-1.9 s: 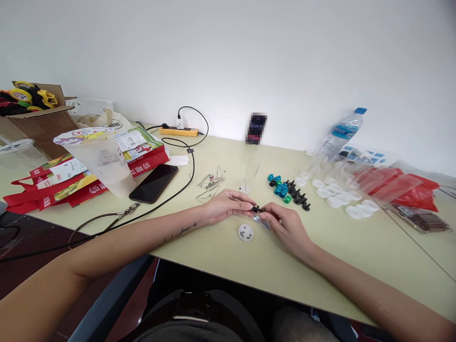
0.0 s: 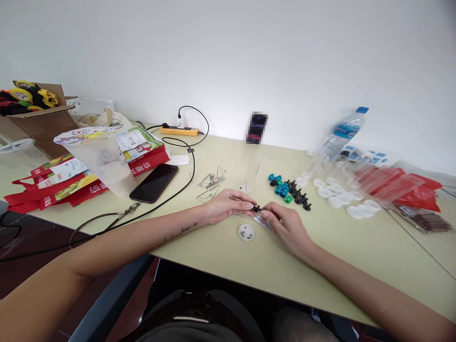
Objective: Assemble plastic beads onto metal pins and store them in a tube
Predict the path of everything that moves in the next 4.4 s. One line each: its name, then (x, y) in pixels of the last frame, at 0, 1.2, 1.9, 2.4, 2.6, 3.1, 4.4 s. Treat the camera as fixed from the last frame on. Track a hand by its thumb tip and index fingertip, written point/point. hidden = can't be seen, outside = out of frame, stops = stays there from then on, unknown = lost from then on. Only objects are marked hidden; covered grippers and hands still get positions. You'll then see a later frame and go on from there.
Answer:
right hand: (297, 216)/(297, 224) (306, 212)/(295, 218) (307, 212)/(294, 216) (297, 216)/(296, 216) (298, 215)/(297, 221) (305, 211)/(295, 217) (296, 217)/(296, 218)

